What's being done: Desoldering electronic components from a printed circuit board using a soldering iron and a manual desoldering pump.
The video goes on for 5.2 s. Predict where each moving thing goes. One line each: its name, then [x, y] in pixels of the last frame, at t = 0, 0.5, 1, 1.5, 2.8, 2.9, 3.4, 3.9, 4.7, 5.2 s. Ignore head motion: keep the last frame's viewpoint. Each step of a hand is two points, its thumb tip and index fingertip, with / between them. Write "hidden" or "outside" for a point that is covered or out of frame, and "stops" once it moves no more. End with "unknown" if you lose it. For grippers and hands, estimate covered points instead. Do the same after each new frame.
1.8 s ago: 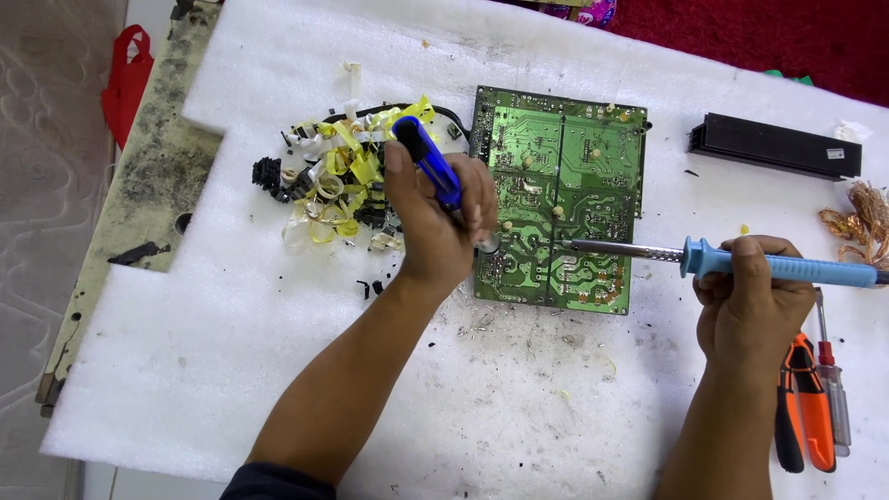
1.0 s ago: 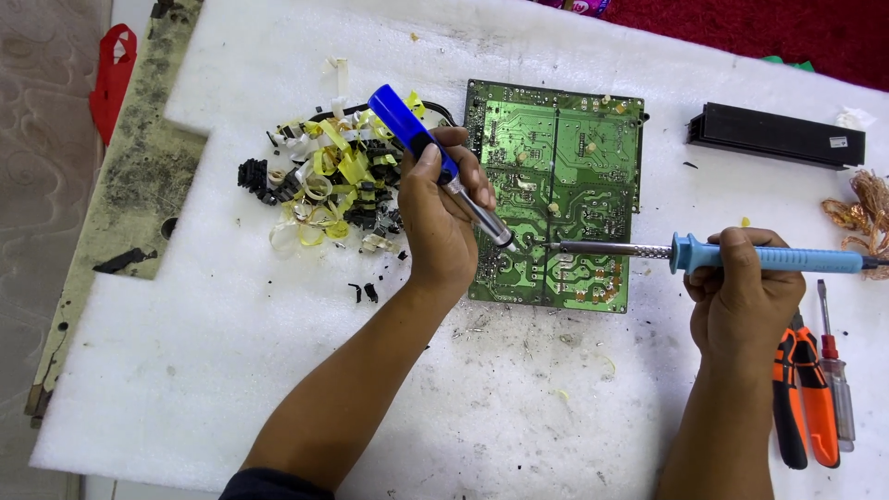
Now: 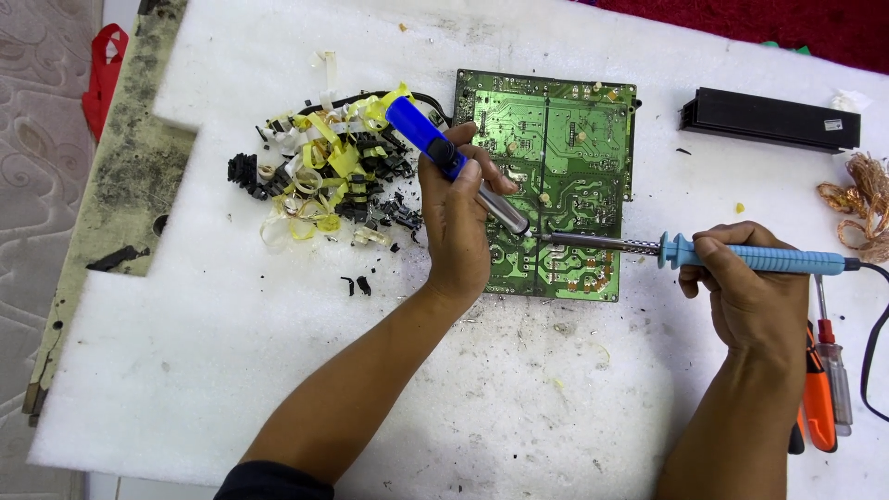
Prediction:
blue and silver desoldering pump: [458, 168] [466, 171] [510, 184] [422, 165] [475, 151] [480, 153] stops
light blue soldering iron: [693, 253] [694, 258] [765, 243] [710, 248] [699, 279] [698, 280] [693, 277] [689, 282] [691, 282] [690, 290]
left hand: [472, 168]/[471, 133] [481, 172]/[481, 136] [531, 195]/[535, 157] [404, 134]/[446, 151] [500, 156]/[489, 105] [506, 159]/[494, 107] stops
right hand: [700, 242]/[705, 246] [698, 252]/[704, 249] [797, 225]/[779, 238] [710, 254]/[720, 235] [720, 256]/[710, 280] [718, 256]/[708, 281] [713, 254]/[702, 277] [707, 259]/[699, 284] [709, 257]/[700, 277] [699, 267]/[705, 295]

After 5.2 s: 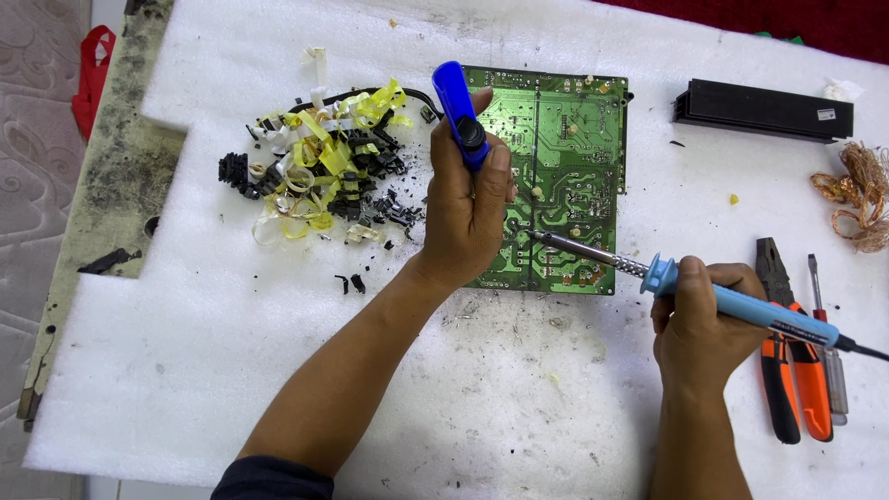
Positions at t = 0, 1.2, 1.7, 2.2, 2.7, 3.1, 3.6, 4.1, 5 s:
blue and silver desoldering pump: [474, 147] [473, 145] [472, 144] [467, 143] [468, 143] [468, 144] [465, 146] [469, 159] [471, 168]
light blue soldering iron: [683, 282] [695, 222] [696, 228] [698, 225] [694, 228] [695, 228] [693, 236] stops
left hand: [499, 155]/[487, 101] [498, 151]/[485, 102] [497, 151]/[483, 101] [493, 151]/[475, 96] [493, 151]/[477, 97] [493, 151]/[478, 97] [492, 153]/[476, 97] [494, 166]/[484, 116] [499, 175]/[488, 132]
right hand: [692, 259]/[698, 286] [699, 184]/[704, 222] [708, 192]/[706, 225] [717, 196]/[712, 218] [711, 199]/[708, 219] [712, 198]/[708, 221] [692, 214]/[703, 231] [687, 221]/[695, 234] [696, 210]/[705, 236]

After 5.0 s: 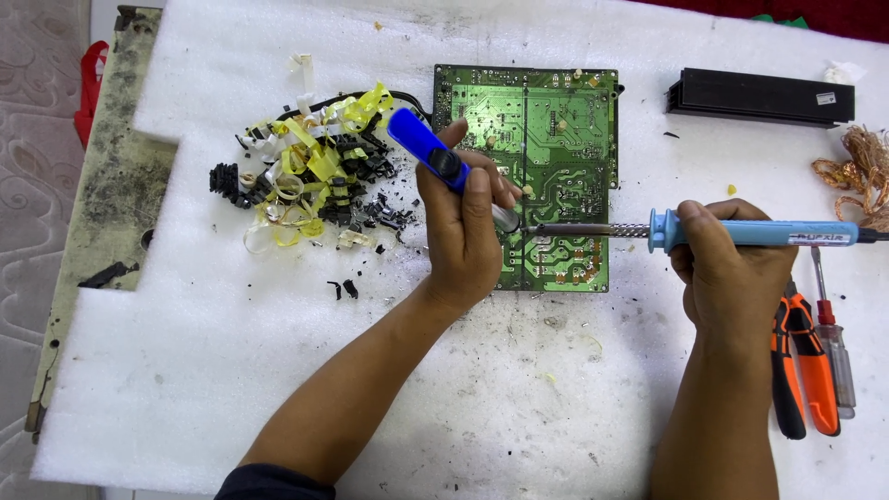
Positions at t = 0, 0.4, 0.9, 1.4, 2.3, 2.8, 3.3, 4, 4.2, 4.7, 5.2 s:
blue and silver desoldering pump: [453, 171] [430, 158] [387, 154] [405, 155] [448, 170] [449, 170] [450, 171] [451, 171] [452, 171] [453, 169] [476, 157]
light blue soldering iron: [688, 231] [724, 220] [714, 214] [704, 215] [700, 222] [696, 223] [699, 224] [699, 224] [699, 225] [698, 228] [695, 236]
left hand: [481, 177]/[468, 134] [430, 160]/[455, 142] [371, 121]/[399, 108] [399, 133]/[418, 113] [480, 177]/[473, 140] [481, 176]/[474, 139] [483, 178]/[475, 142] [484, 179]/[476, 152] [484, 179]/[475, 143] [484, 177]/[480, 147] [505, 165]/[502, 119]
right hand: [689, 204]/[698, 230] [729, 198]/[736, 213] [739, 184]/[723, 203] [740, 176]/[707, 208] [729, 185]/[711, 212] [721, 190]/[708, 213] [723, 188]/[709, 213] [723, 188]/[710, 214] [724, 188]/[711, 213] [715, 198]/[711, 217] [689, 207]/[699, 226]

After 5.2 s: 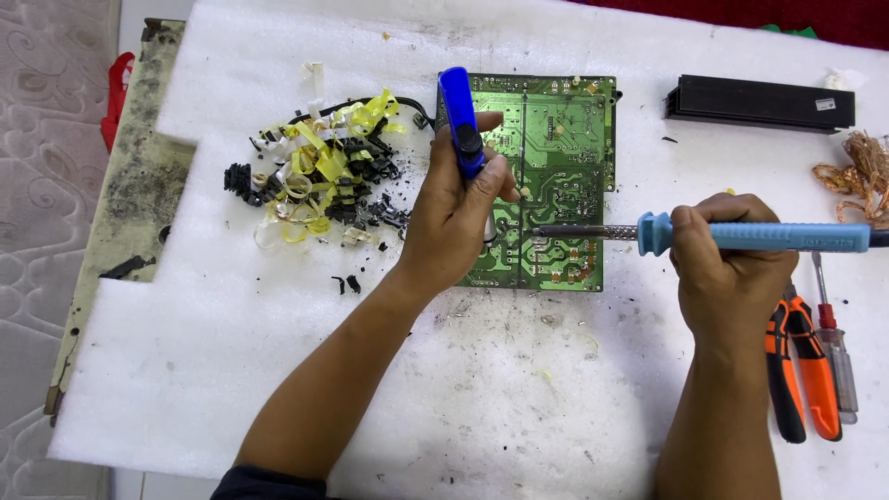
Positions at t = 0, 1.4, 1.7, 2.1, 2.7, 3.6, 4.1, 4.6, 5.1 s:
blue and silver desoldering pump: [471, 156] [481, 144] [482, 143] [484, 147] [485, 147] [486, 148] [487, 146] [491, 146] [541, 168]
light blue soldering iron: [686, 235] [689, 231] [688, 235] [686, 241] [683, 246] [682, 254] [668, 299] [659, 309] [733, 299]
left hand: [499, 163]/[497, 120] [507, 146]/[507, 109] [507, 145]/[508, 110] [507, 147]/[509, 113] [509, 147]/[510, 113] [509, 147]/[511, 113] [511, 145]/[513, 109] [515, 145]/[516, 109] [561, 178]/[567, 147]
right hand: [681, 207]/[690, 225] [689, 201]/[692, 222] [686, 210]/[695, 226] [674, 222]/[689, 233] [678, 220]/[691, 234] [664, 241]/[674, 238] [656, 290]/[667, 283] [644, 306]/[659, 293] [749, 283]/[748, 294]

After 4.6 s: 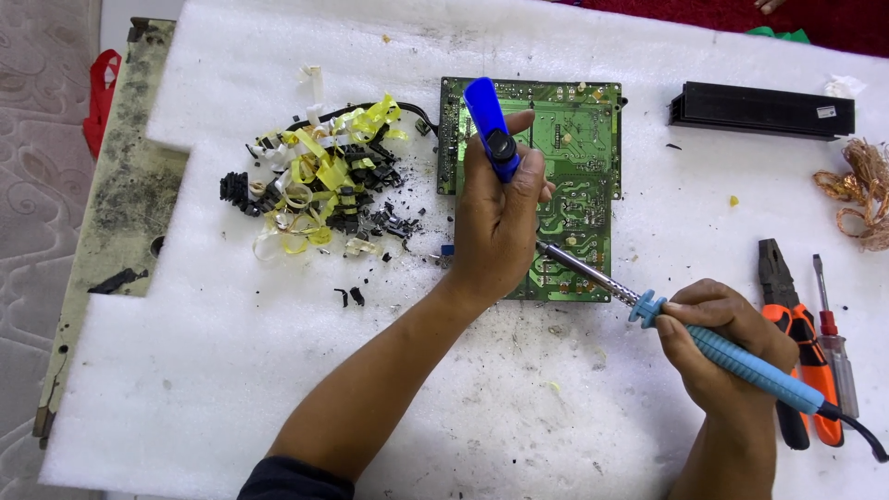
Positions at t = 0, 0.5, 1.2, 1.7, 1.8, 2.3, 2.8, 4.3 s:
blue and silver desoldering pump: [504, 160] [555, 182] [474, 175] [458, 161] [458, 158] [465, 155] [479, 160] [464, 173]
light blue soldering iron: [670, 321] [742, 311] [687, 305] [684, 306] [683, 306] [683, 308] [680, 308] [696, 305]
left hand: [531, 159]/[530, 122] [576, 193]/[582, 161] [465, 150]/[504, 179] [451, 146]/[479, 127] [452, 142]/[479, 127] [472, 148]/[490, 129] [496, 157]/[507, 134] [427, 144]/[501, 195]
right hand: [654, 318]/[670, 306] [758, 295]/[757, 305] [687, 294]/[691, 294] [684, 295]/[689, 292] [685, 295]/[689, 292] [682, 297]/[685, 294] [674, 303]/[681, 295] [702, 294]/[700, 293]

